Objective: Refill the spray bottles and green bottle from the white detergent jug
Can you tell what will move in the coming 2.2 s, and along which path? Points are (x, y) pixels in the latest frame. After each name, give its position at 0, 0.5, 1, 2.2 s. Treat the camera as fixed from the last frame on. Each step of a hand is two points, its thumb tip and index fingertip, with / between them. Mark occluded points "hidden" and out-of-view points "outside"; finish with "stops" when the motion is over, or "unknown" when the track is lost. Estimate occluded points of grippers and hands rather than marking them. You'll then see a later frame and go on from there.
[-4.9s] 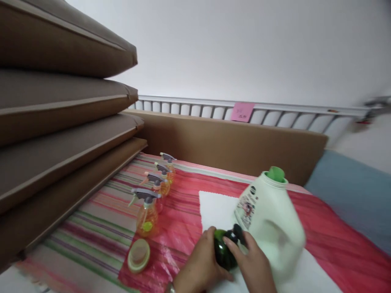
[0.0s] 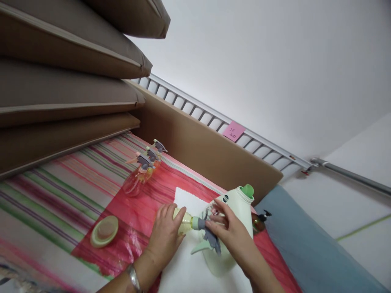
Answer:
yellow ribbed spray bottle: (182, 221) (183, 225) (173, 210) (187, 230)
grey spray head with green trigger: (210, 234) (206, 216) (267, 197) (146, 236)
left hand: (179, 230)/(187, 208) (184, 240)/(186, 213) (177, 219)/(168, 197) (199, 250)/(193, 216)
right hand: (208, 221)/(209, 203) (212, 206)/(208, 204) (255, 199)/(259, 192) (270, 255)/(271, 251)

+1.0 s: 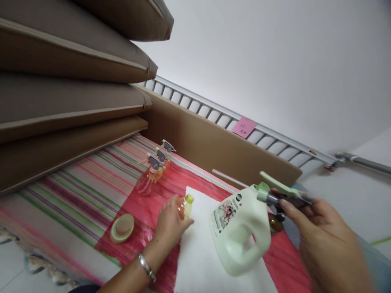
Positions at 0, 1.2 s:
yellow ribbed spray bottle: (184, 209) (199, 229)
grey spray head with green trigger: (286, 196) (160, 233)
left hand: (190, 218)/(180, 196) (213, 249)/(206, 215)
right hand: (272, 198)/(276, 191) (291, 257)/(292, 252)

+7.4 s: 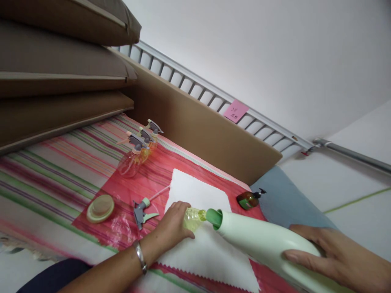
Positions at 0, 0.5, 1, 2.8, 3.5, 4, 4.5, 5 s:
yellow ribbed spray bottle: (192, 219) (192, 219) (192, 219) (176, 196) (153, 175) (142, 185) (120, 264) outside
grey spray head with green trigger: (141, 213) (141, 213) (141, 213) (141, 213) (141, 213) (143, 216) (200, 199) hidden
white detergent jug: hidden hidden (274, 249) hidden (219, 197) (229, 199) stops
left hand: (193, 239)/(192, 209) (194, 239)/(193, 209) (194, 239)/(193, 210) (181, 202)/(177, 183) (160, 179)/(150, 164) (146, 189)/(137, 170) (134, 275)/(117, 213) outside

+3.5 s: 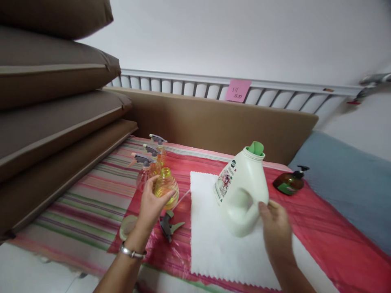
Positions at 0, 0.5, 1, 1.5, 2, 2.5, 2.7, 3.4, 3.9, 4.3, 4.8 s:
yellow ribbed spray bottle: (165, 187) (155, 200) (137, 286) outside hidden hidden hidden hidden hidden hidden hidden
grey spray head with green trigger: (168, 226) (168, 229) (209, 202) hidden hidden hidden hidden hidden hidden hidden hidden
white detergent jug: (242, 192) (252, 193) stops
left hand: (172, 189)/(160, 177) (160, 204)/(148, 187) outside/(130, 235) outside unknown
right hand: (264, 203)/(264, 203) (172, 221)/(166, 220) (207, 199)/(201, 190) unknown

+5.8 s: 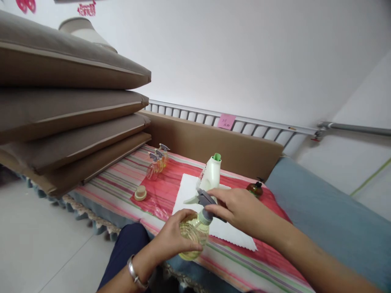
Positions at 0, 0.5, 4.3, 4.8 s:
yellow ribbed spray bottle: (193, 237) (194, 241) (258, 201) (258, 201)
grey spray head with green trigger: (206, 201) (213, 208) (265, 186) (265, 186)
pink spray bottle: (152, 171) (152, 171) (152, 171) (166, 181)
grey spray head with pink trigger: (153, 156) (153, 156) (153, 156) (163, 162)
left hand: (202, 250)/(197, 215) (204, 252)/(199, 218) (182, 200)/(180, 194) unknown
right hand: (209, 206)/(205, 199) (218, 206)/(205, 201) unknown

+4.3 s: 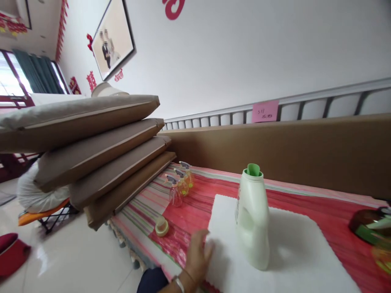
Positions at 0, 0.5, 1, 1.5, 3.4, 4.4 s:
pink spray bottle: (175, 196) (189, 210) (212, 234) (246, 268) hidden (228, 265)
grey spray head with pink trigger: (172, 180) (179, 186) (190, 196) (213, 211) (218, 243) (209, 233)

